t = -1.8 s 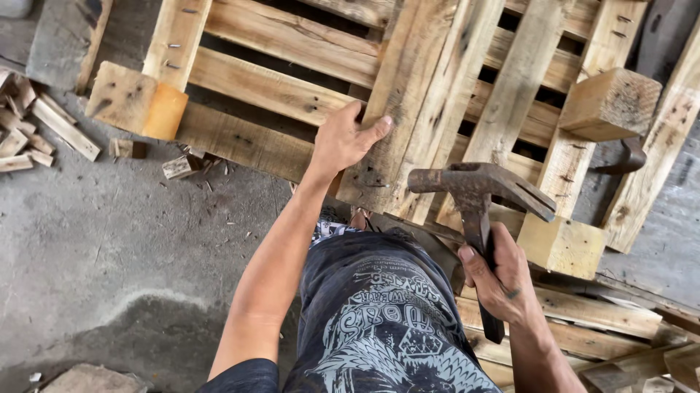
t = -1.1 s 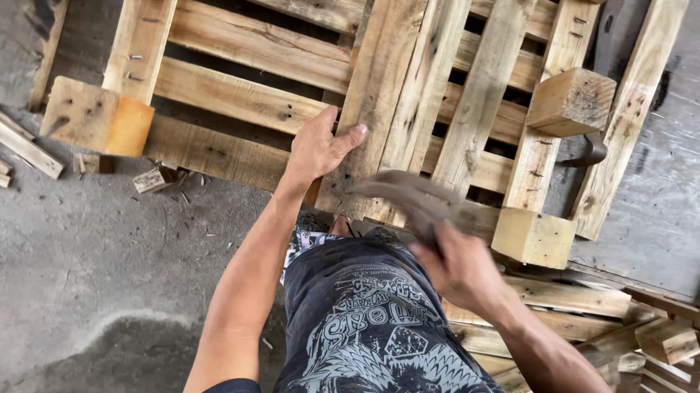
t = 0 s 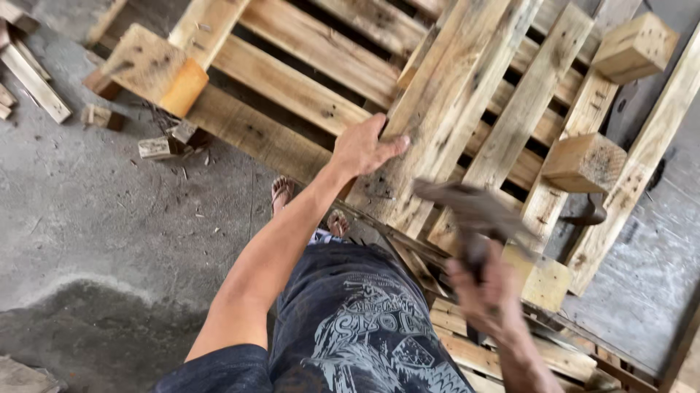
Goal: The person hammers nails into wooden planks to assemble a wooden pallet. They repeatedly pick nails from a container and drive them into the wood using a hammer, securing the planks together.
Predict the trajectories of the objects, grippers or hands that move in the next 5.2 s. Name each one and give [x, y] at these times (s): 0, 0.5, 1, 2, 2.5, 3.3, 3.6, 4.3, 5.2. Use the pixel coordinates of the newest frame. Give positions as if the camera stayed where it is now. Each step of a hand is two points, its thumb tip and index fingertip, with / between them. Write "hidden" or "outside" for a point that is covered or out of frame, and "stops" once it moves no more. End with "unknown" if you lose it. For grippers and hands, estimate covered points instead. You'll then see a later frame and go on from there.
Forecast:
rusty claw hammer: [475, 242] [504, 242] [583, 246] [533, 311] [614, 357] [466, 156] [438, 124] [442, 109] [467, 128]
dark steel nail: hidden hidden hidden hidden hidden [390, 9] outside outside outside
left hand: [407, 143]/[382, 141] [416, 144]/[393, 143] [418, 137]/[397, 126] [419, 153]/[398, 127] [421, 170]/[403, 155] [361, 32]/[361, 31] outside outside outside
right hand: [453, 271]/[463, 266] [485, 267]/[490, 265] [533, 273]/[535, 262] [562, 327]/[560, 330] [530, 314]/[540, 320] [440, 159]/[446, 166] [422, 126]/[424, 134] [425, 110]/[422, 119] [447, 128]/[446, 139]

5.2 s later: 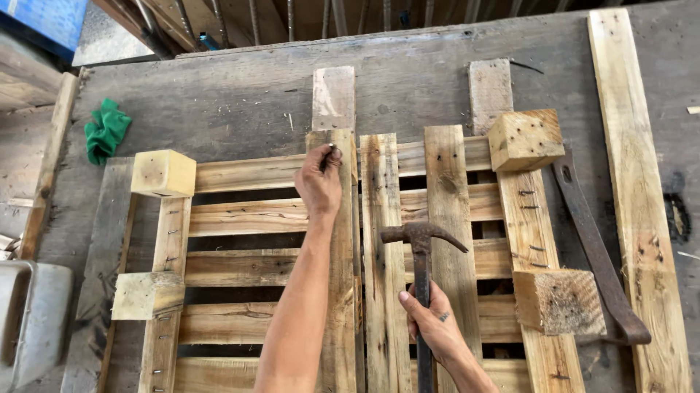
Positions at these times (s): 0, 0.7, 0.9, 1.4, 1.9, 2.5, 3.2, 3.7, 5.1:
rusty claw hammer: [422, 278] [437, 181] [398, 154] [383, 151] [439, 157] [420, 130] [432, 126] [425, 120] [399, 152]
left hand: [335, 153]/[334, 149] [346, 149]/[344, 146] [340, 143]/[344, 140] [345, 148]/[347, 143] [367, 169]/[307, 151] [374, 163]/[316, 150] [375, 158]/[316, 145] [374, 161]/[315, 143] [374, 164]/[317, 139]
right hand: [401, 294]/[408, 299] [420, 203]/[429, 208] [392, 176]/[409, 176] [392, 173]/[406, 170] [423, 178]/[437, 188] [412, 150]/[421, 156] [424, 151]/[431, 158] [414, 150]/[426, 162] [391, 167]/[407, 161]

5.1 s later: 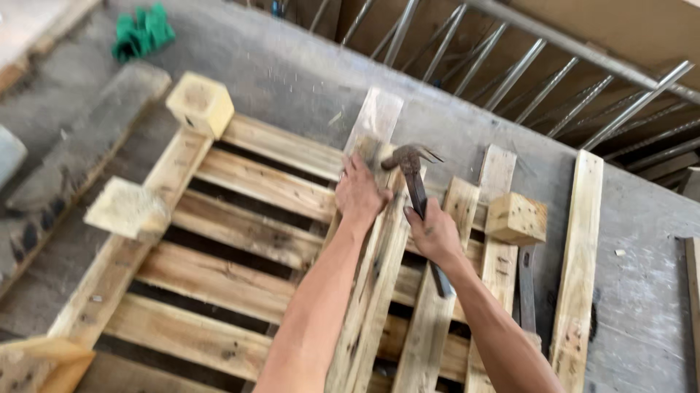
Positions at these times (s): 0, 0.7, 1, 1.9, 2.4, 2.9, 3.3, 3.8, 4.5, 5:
rusty claw hammer: [418, 196] [501, 157] [419, 189] [436, 183] [434, 205] [416, 208] [414, 208] [414, 211] [422, 181] [413, 188]
dark steel nail: hidden hidden hidden outside [128, 146] [269, 146] [356, 145] [381, 156] stops
left hand: [391, 197]/[351, 154] [387, 193]/[348, 152] [390, 186]/[350, 144] outside unknown
right hand: [407, 205]/[420, 206] [474, 163]/[477, 169] [410, 201]/[427, 200] [419, 195]/[446, 200] [418, 219]/[444, 215] [406, 222]/[426, 227] [399, 223]/[416, 231] [398, 220]/[411, 234] [400, 189]/[416, 205] [392, 198]/[406, 218]

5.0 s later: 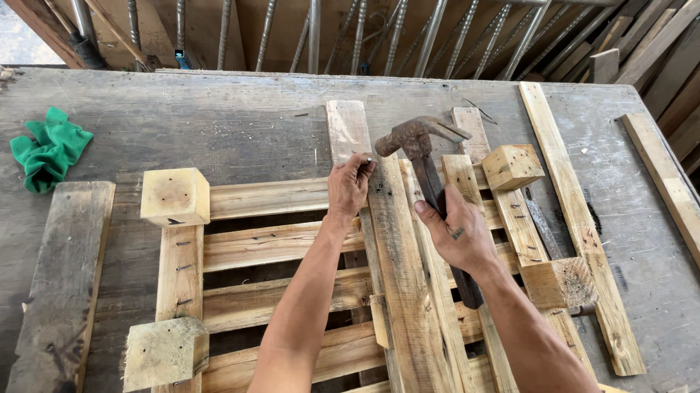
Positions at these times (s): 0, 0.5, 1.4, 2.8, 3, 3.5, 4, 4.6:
rusty claw hammer: [431, 186] [415, 184] [446, 162] [483, 113] [471, 132] [497, 141] [437, 161] [426, 176]
left hand: [377, 160]/[370, 165] [377, 163]/[372, 160] [421, 223]/[371, 187] [413, 211]/[380, 184] [412, 209]/[380, 182] stops
right hand: [419, 204]/[435, 214] [413, 200]/[425, 200] [431, 185]/[454, 191] [462, 151]/[470, 153] [444, 163]/[453, 160] [449, 167]/[447, 160] [444, 169]/[440, 170] [419, 192]/[434, 192]

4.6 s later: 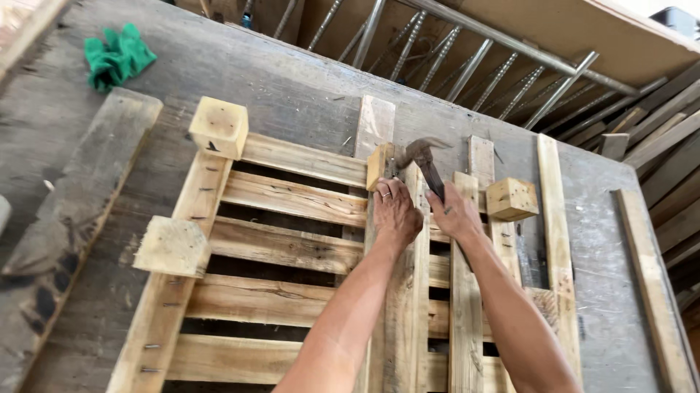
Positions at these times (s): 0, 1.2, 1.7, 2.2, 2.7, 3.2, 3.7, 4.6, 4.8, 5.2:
rusty claw hammer: [434, 182] [446, 343] [428, 330] [469, 354] [403, 375] [308, 355] [243, 358] [284, 388] outside outside
pale wooden plank: [423, 273] [423, 273] [423, 273] [442, 295] [311, 289] [187, 284] [194, 268] [192, 258] stops
small bunch of steel nails: hidden hidden hidden hidden hidden hidden hidden hidden outside [73, 387]
left hand: [411, 206]/[392, 176] outside/[311, 392] outside outside/[362, 392] [290, 368]/[304, 349] [154, 367]/[196, 366] [164, 370]/[175, 357] outside outside outside/[94, 386]
right hand: [425, 193]/[437, 199] [411, 352]/[422, 348] [400, 345]/[413, 334] [439, 374]/[451, 367] outside/[382, 387] [277, 379]/[293, 366] [202, 390]/[233, 348] outside outside outside

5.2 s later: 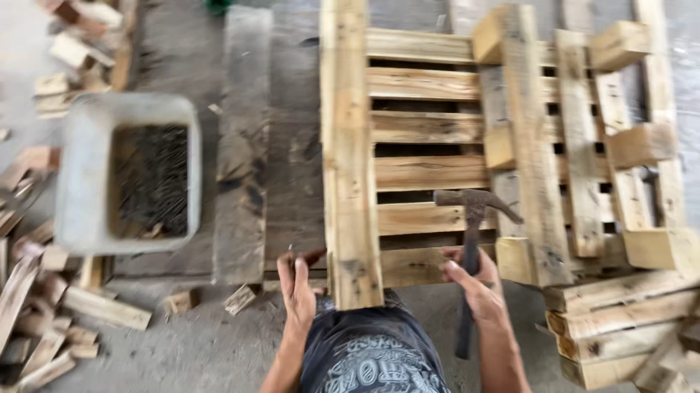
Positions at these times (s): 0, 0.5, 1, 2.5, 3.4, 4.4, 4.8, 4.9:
rusty claw hammer: [470, 251] [597, 276] [556, 266] [299, 232] [308, 235] [330, 253] [319, 258] [320, 258]
pale wooden plank: [351, 142] [344, 145] [295, 143] [235, 156] [240, 157] [224, 147] stops
wooden pallet frame with blocks: [499, 147] [496, 146] [460, 140] [383, 150] stops
small bunch of steel nails: [291, 254] hidden hidden [223, 307] [222, 309] [204, 284] [213, 271] [214, 265]
left hand: [297, 258]/[303, 253] [316, 238]/[323, 237] [260, 235]/[271, 235] [238, 300]/[222, 277] [233, 306]/[217, 283] [206, 288]/[206, 281] [213, 275]/[218, 266] [220, 271]/[220, 261]
right hand: [454, 266]/[458, 258] [572, 263]/[566, 263] [531, 253]/[524, 253] [272, 263]/[289, 230] [283, 263]/[298, 247] [318, 286]/[324, 272] [314, 287]/[330, 276] [312, 287]/[330, 275]

